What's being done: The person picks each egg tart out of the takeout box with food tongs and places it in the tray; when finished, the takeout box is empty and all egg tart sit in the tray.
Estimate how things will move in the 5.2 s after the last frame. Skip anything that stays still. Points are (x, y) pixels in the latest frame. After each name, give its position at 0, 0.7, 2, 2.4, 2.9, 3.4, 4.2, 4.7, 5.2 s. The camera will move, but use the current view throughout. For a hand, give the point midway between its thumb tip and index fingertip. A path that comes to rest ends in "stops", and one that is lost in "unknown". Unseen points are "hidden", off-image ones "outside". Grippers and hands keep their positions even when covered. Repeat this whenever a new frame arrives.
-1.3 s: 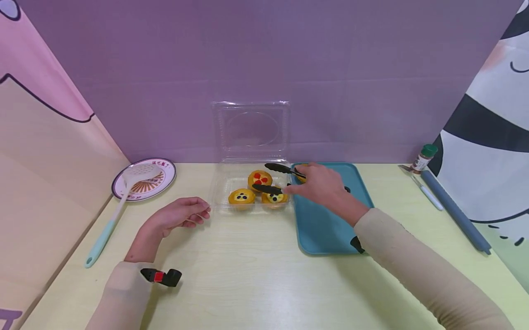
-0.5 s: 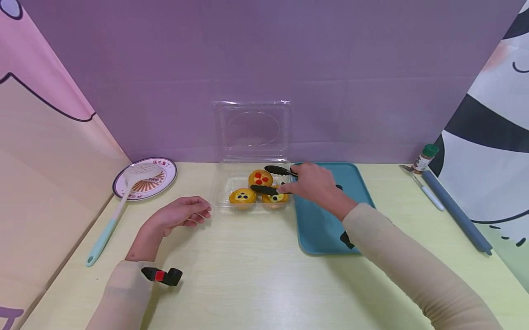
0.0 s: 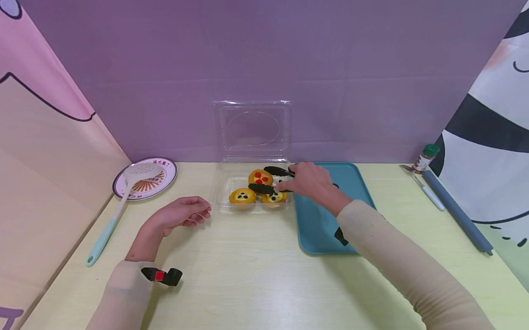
black-tipped food tongs: (288, 181) (286, 180) (289, 175) (297, 174) (320, 171) (346, 172) (364, 178) stops
egg tart with red topping: (260, 180) (259, 179) (261, 169) (267, 167) (289, 163) (317, 163) (339, 172) stops
right hand: (274, 177) (272, 178) (280, 172) (290, 170) (314, 169) (340, 170) (356, 177) stops

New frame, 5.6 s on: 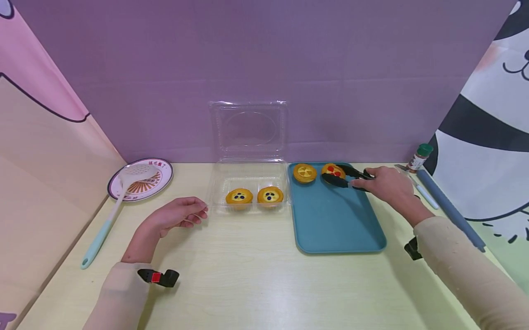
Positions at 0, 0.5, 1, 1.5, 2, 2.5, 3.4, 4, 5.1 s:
black-tipped food tongs: (358, 178) (358, 178) (357, 177) (358, 173) (346, 170) (315, 179) (279, 184) (273, 180) (259, 190)
egg tart with dark berries: (239, 197) (239, 197) (239, 197) (239, 197) (239, 197) (239, 197) (237, 194) (231, 189) (231, 189)
right hand: (349, 177) (349, 176) (349, 176) (349, 173) (341, 169) (310, 177) (270, 182) (263, 178) (249, 185)

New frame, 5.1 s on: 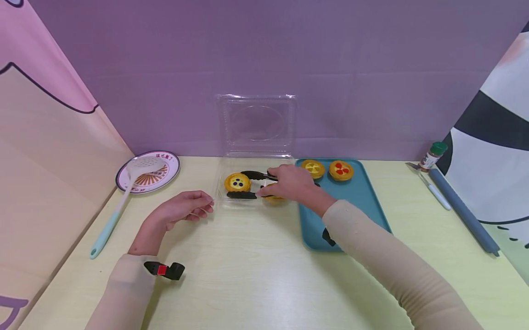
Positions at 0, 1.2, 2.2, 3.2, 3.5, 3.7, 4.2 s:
black-tipped food tongs: (266, 186) (271, 181) (296, 177) (336, 181) (348, 183) (353, 185) (357, 193)
egg tart with dark berries: (237, 184) (241, 178) (263, 170) (302, 171) (313, 172) (316, 174) (322, 184)
right hand: (256, 181) (261, 178) (290, 173) (331, 180) (341, 181) (345, 183) (348, 190)

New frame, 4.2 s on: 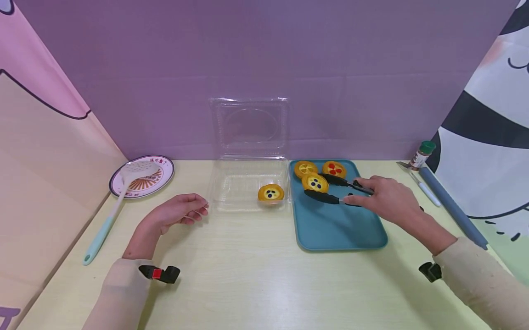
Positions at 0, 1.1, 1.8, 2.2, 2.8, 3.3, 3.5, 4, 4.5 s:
black-tipped food tongs: (349, 192) (344, 200) (344, 200) (344, 200) (343, 199) (344, 198) (343, 194) (339, 181) (313, 176)
egg tart with dark berries: (315, 184) (312, 193) stops
right hand: (341, 190) (335, 196) (334, 197) (334, 196) (334, 195) (335, 194) (336, 191) (332, 178) (305, 174)

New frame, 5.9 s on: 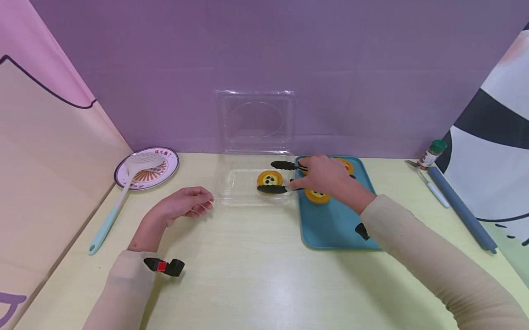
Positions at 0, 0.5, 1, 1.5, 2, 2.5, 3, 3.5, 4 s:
black-tipped food tongs: (296, 179) (291, 181) (290, 180) (288, 177) (294, 176) (304, 174) (315, 174) (334, 176) (353, 180)
egg tart with dark berries: (269, 182) (269, 182) (266, 180) (262, 175) (266, 173) (275, 169) (284, 168) (300, 167) (317, 170)
right hand: (286, 174) (282, 178) (282, 177) (280, 174) (287, 173) (297, 171) (309, 171) (327, 175) (345, 177)

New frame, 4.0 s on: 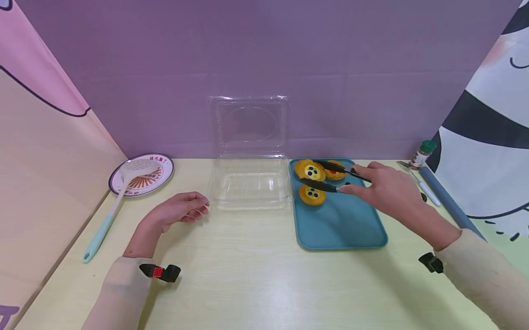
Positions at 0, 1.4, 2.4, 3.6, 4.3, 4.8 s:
black-tipped food tongs: (345, 181) (375, 195) (370, 199) (374, 198) (400, 183) (417, 186)
egg tart with dark berries: (310, 171) (340, 186) (340, 193) stops
right hand: (338, 179) (363, 193) (360, 198) (365, 195) (392, 177) (409, 181)

